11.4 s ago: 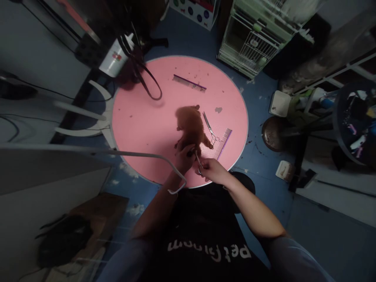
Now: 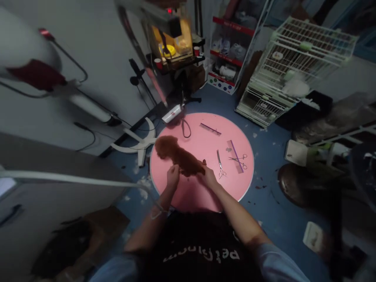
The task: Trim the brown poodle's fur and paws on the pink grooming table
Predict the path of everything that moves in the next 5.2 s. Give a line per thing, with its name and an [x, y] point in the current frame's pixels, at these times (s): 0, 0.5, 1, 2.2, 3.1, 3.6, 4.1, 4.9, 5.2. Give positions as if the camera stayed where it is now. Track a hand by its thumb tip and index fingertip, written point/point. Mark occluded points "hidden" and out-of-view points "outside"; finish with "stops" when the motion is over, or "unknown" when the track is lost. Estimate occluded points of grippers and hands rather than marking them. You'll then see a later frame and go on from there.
brown poodle: [181, 157] [187, 157] [197, 160] [198, 159] [200, 159] [201, 157] stops
long purple comb: [235, 156] [235, 156] [235, 156] [236, 154] [235, 157] [206, 180] [210, 177] [239, 165] [239, 165]
thin metal forceps: [238, 160] [238, 160] [238, 160] [239, 159] [231, 162] [212, 186] [214, 183] [244, 166] [245, 167]
left hand: [178, 164]/[180, 167] [203, 160]/[201, 161] [197, 157]/[197, 160] [200, 160]/[200, 161] [199, 156]/[197, 158] [200, 154]/[201, 156] stops
right hand: [198, 174]/[197, 165] [208, 161]/[204, 163] [233, 167]/[232, 165] [238, 161]/[239, 162] [232, 165]/[230, 164] [204, 184]/[201, 188] [206, 182]/[202, 185] [242, 172]/[242, 172] [226, 167]/[223, 168]

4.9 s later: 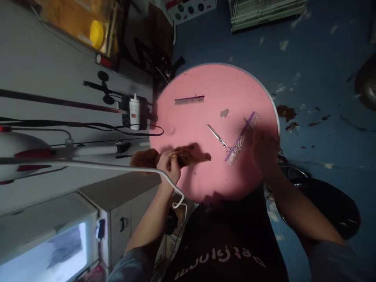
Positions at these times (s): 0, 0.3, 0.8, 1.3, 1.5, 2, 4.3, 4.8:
curved silver grooming scissors: [220, 139] [219, 138] [213, 138] [195, 184] [197, 180] [199, 175] hidden hidden
left hand: [173, 155]/[178, 154] [173, 156]/[178, 155] [161, 160]/[167, 159] [165, 156]/[171, 156] [166, 157]/[171, 157] [163, 161]/[168, 161] unknown
right hand: [256, 140]/[258, 137] [228, 142]/[227, 143] [214, 144]/[214, 144] [198, 199]/[191, 191] [205, 188]/[199, 180] [213, 181]/[203, 174] unknown

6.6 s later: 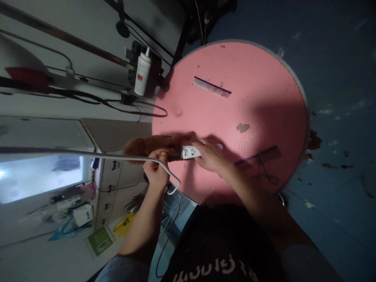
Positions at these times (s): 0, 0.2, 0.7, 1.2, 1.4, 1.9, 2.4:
brown poodle: [157, 146] [158, 147] [162, 148] stops
white electric clipper: [199, 151] [195, 153] [198, 158] [192, 162] [191, 162] [196, 160] [196, 151]
right hand: [196, 154]/[191, 148] [195, 156]/[189, 149] [191, 161]/[194, 157] [189, 164]/[188, 153] [187, 164]/[188, 153] [188, 161]/[192, 156] [198, 154]/[187, 150]

